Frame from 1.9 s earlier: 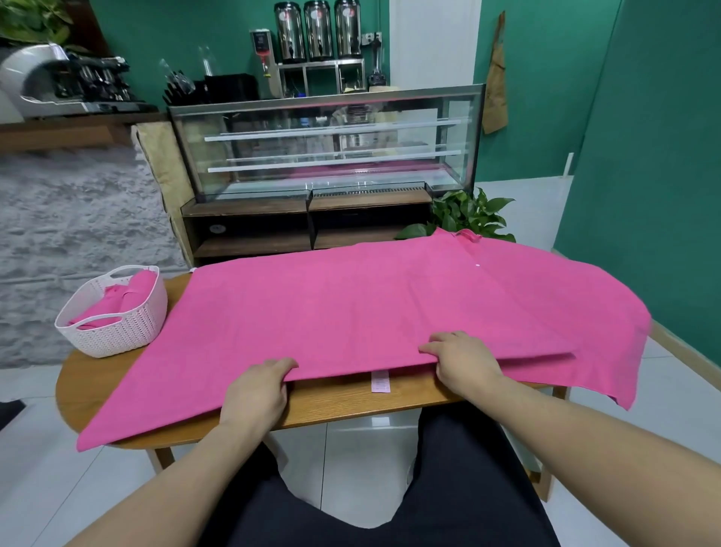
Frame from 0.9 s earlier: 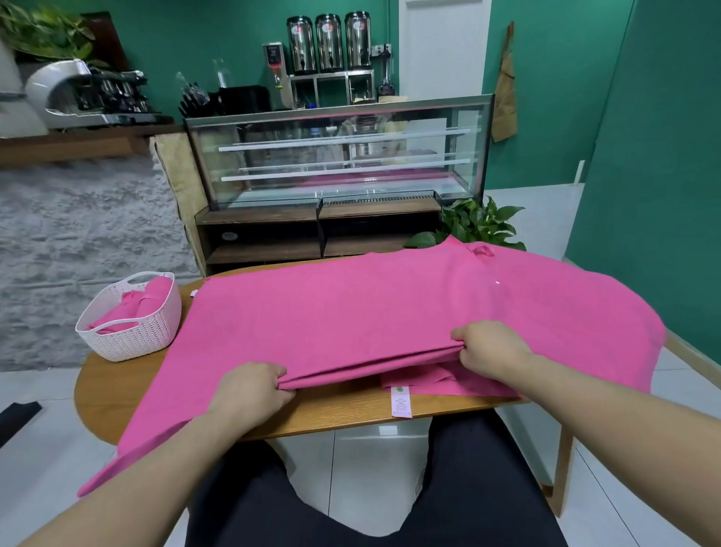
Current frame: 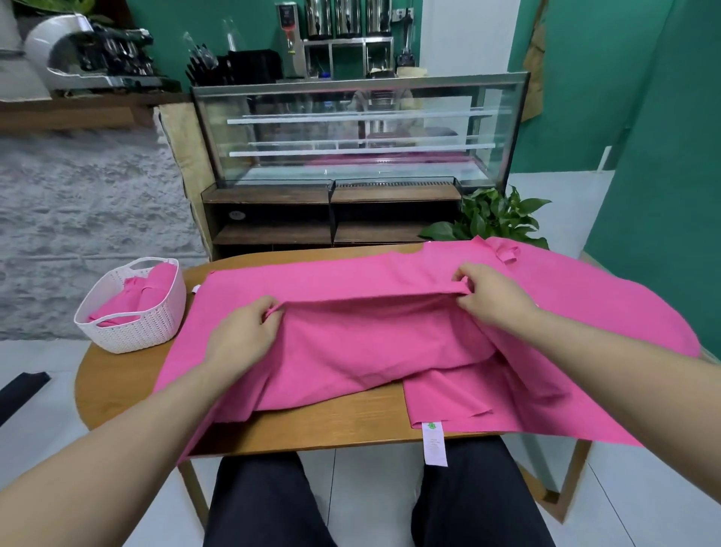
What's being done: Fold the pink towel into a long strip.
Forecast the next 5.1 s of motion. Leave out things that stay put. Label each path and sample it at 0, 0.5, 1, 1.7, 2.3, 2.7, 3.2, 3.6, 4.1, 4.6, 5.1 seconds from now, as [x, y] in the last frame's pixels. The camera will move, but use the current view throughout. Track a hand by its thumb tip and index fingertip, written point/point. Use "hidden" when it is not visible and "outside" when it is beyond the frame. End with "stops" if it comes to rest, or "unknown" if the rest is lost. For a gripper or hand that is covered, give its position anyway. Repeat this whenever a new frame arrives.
pink towel: [355, 336] [350, 299] [353, 294] [345, 317] [339, 316] [328, 306] [344, 310] [351, 324] [349, 325] [337, 316] [335, 318]
left hand: [280, 306]/[279, 318] [286, 237]/[289, 240] [306, 234]/[306, 241] [318, 260]/[309, 267] [307, 258]/[296, 265] [273, 274]/[271, 275] [267, 303]/[262, 308] [257, 332]/[252, 333] [237, 331]/[231, 330] [238, 304]/[233, 296] [231, 349]/[246, 357]
right hand: [460, 299]/[455, 284] [432, 247]/[426, 247] [422, 235]/[420, 237] [383, 255]/[383, 258] [380, 252]/[385, 255] [338, 278]/[332, 268] [339, 301]/[335, 292] [360, 314]/[347, 308] [319, 306]/[308, 301] [241, 299]/[250, 303] [237, 276]/[238, 282]

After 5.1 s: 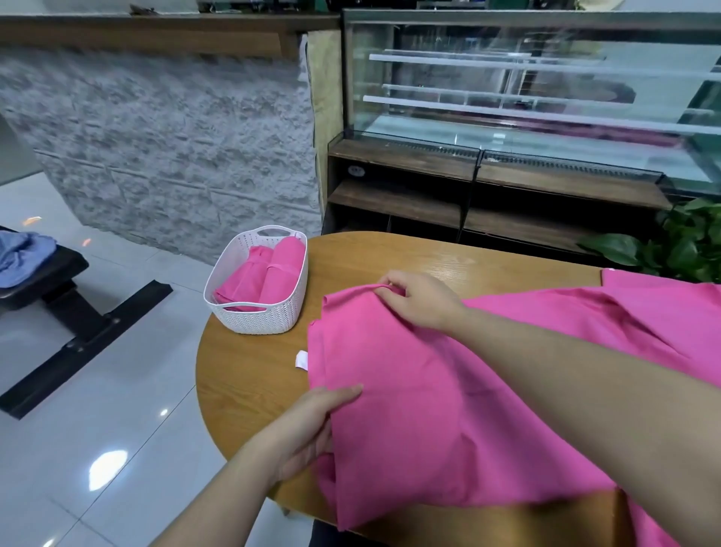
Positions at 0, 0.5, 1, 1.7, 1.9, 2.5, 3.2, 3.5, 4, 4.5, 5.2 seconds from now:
pink towel: [507, 395] [483, 387] [489, 379] [489, 361] [491, 364] [504, 375] [495, 371] [495, 368] [502, 376] [516, 374] [567, 357]
left hand: [365, 395]/[377, 404] [337, 412]/[347, 411] [324, 410]/[337, 396] [306, 365]/[316, 363] [306, 362]/[313, 370] [295, 392]/[290, 378] [367, 365]/[363, 338] [374, 365]/[366, 335] [414, 364]/[418, 344] [563, 353]/[568, 332] outside
right hand: [378, 288]/[376, 293] [350, 314]/[354, 315] [343, 355]/[339, 333] [358, 331]/[358, 306] [389, 355]/[382, 335] [426, 399]/[421, 373] [430, 381]/[428, 351] [429, 380]/[428, 350] [490, 363]/[477, 335] [690, 380]/[690, 333] outside

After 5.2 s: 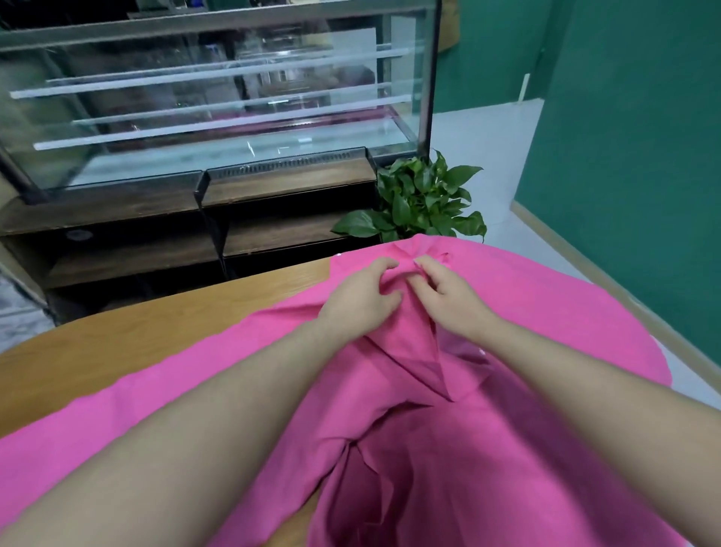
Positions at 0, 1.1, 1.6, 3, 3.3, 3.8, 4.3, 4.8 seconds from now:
pink towel: [259, 400] [304, 401] [343, 390] [363, 371] [366, 367] [328, 376] [302, 387] [300, 382]
left hand: [399, 294]/[401, 271] [371, 237]/[377, 241] [388, 236]/[386, 240] [383, 253]/[381, 257] [389, 245]/[389, 248] [356, 289]/[353, 276] [321, 298]/[312, 310] [313, 287]/[315, 284]
right hand: [408, 276]/[398, 276] [473, 335]/[471, 342] [482, 307]/[506, 322] [454, 288]/[471, 294] [464, 273]/[484, 288] [453, 287]/[448, 278] [394, 281]/[384, 278] [385, 267]/[369, 257]

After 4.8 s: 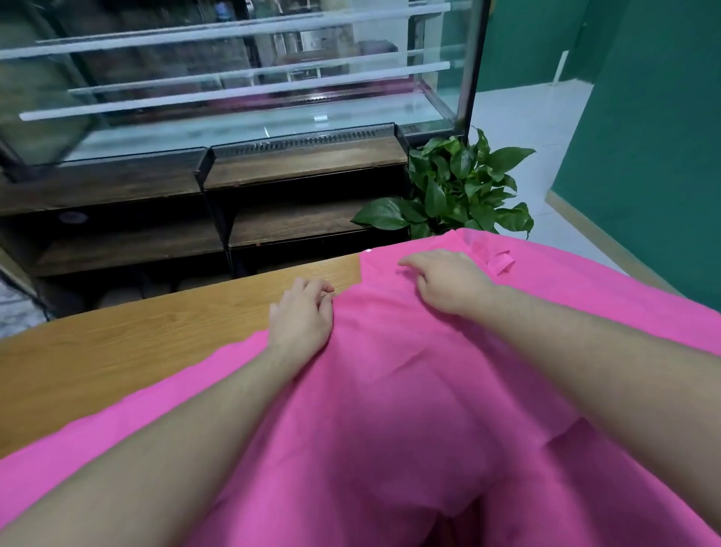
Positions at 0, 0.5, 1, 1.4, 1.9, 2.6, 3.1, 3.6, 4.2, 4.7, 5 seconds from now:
pink towel: [310, 417] [301, 417] [296, 410] [293, 415] [274, 462] [255, 466] [224, 496] [218, 484] [209, 495] outside outside
left hand: [328, 296]/[330, 291] [288, 352]/[283, 324] [297, 338]/[292, 309] [295, 351]/[295, 332] [335, 508]/[321, 436] outside/[113, 490] outside outside outside outside outside
right hand: [419, 273]/[398, 259] [401, 274]/[404, 264] [419, 243]/[412, 238] [347, 351]/[342, 325] [389, 417]/[378, 370] [335, 520]/[320, 444] outside/[312, 496] [378, 518]/[331, 462] outside/[310, 477] outside [318, 527]/[339, 528]

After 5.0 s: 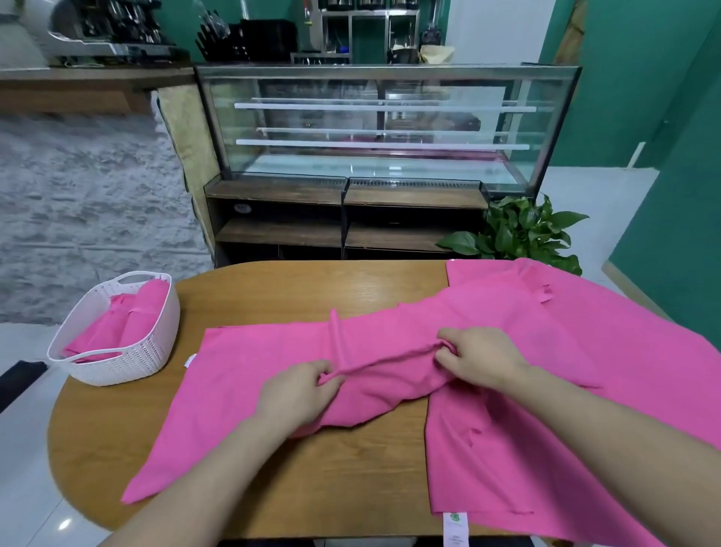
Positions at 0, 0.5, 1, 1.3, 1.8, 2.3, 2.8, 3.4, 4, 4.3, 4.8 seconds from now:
pink towel: [366, 367] [358, 348] [368, 341] [373, 345] [368, 340] [373, 338] [372, 341] [377, 339] [369, 335] [372, 326] [373, 329]
left hand: [341, 376]/[328, 378] [323, 332]/[316, 331] [251, 370]/[238, 366] [238, 353]/[240, 349] [235, 338]/[223, 331] [201, 344]/[203, 324] [194, 348]/[198, 346] [201, 348]/[208, 343] [280, 345]/[275, 326] [279, 342]/[272, 325] [277, 340]/[270, 323]
right hand: [441, 348]/[451, 350] [390, 340]/[381, 311] [363, 330]/[376, 334] [335, 337]/[335, 319] [299, 334]/[306, 328] [300, 322]/[303, 320] [321, 328]/[329, 328] [330, 325]/[339, 317] [393, 332]/[394, 333] [386, 293]/[394, 295] [383, 296]/[391, 300]

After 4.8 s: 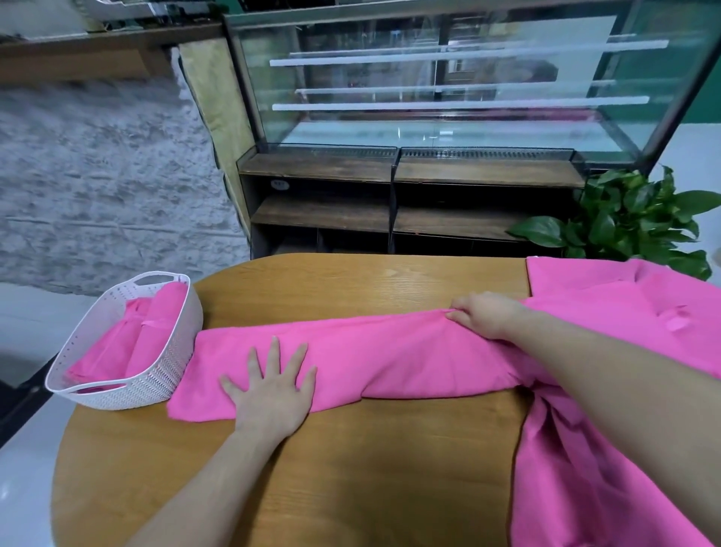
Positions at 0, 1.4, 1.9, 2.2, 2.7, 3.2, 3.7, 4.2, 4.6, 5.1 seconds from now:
pink towel: [434, 355] [426, 358] [432, 351] [429, 346] [435, 347] [453, 353] [459, 354] [455, 356] [456, 352] [434, 357]
left hand: [312, 365]/[303, 339] [578, 332]/[558, 286] [559, 320]/[545, 315] [544, 306]/[533, 310] [547, 306]/[536, 304] [491, 344]/[481, 318] [493, 340]/[479, 316] [485, 362]/[468, 326] [428, 359]/[431, 337] [399, 370]/[403, 338]
right hand: [447, 311]/[457, 315] [596, 301]/[583, 307] [657, 324]/[654, 323] [646, 300]/[643, 285] [629, 322]/[649, 329] [706, 292]/outside [706, 315]/[718, 292] [515, 356]/[514, 326] [514, 356]/[516, 324] [477, 380]/[465, 344]

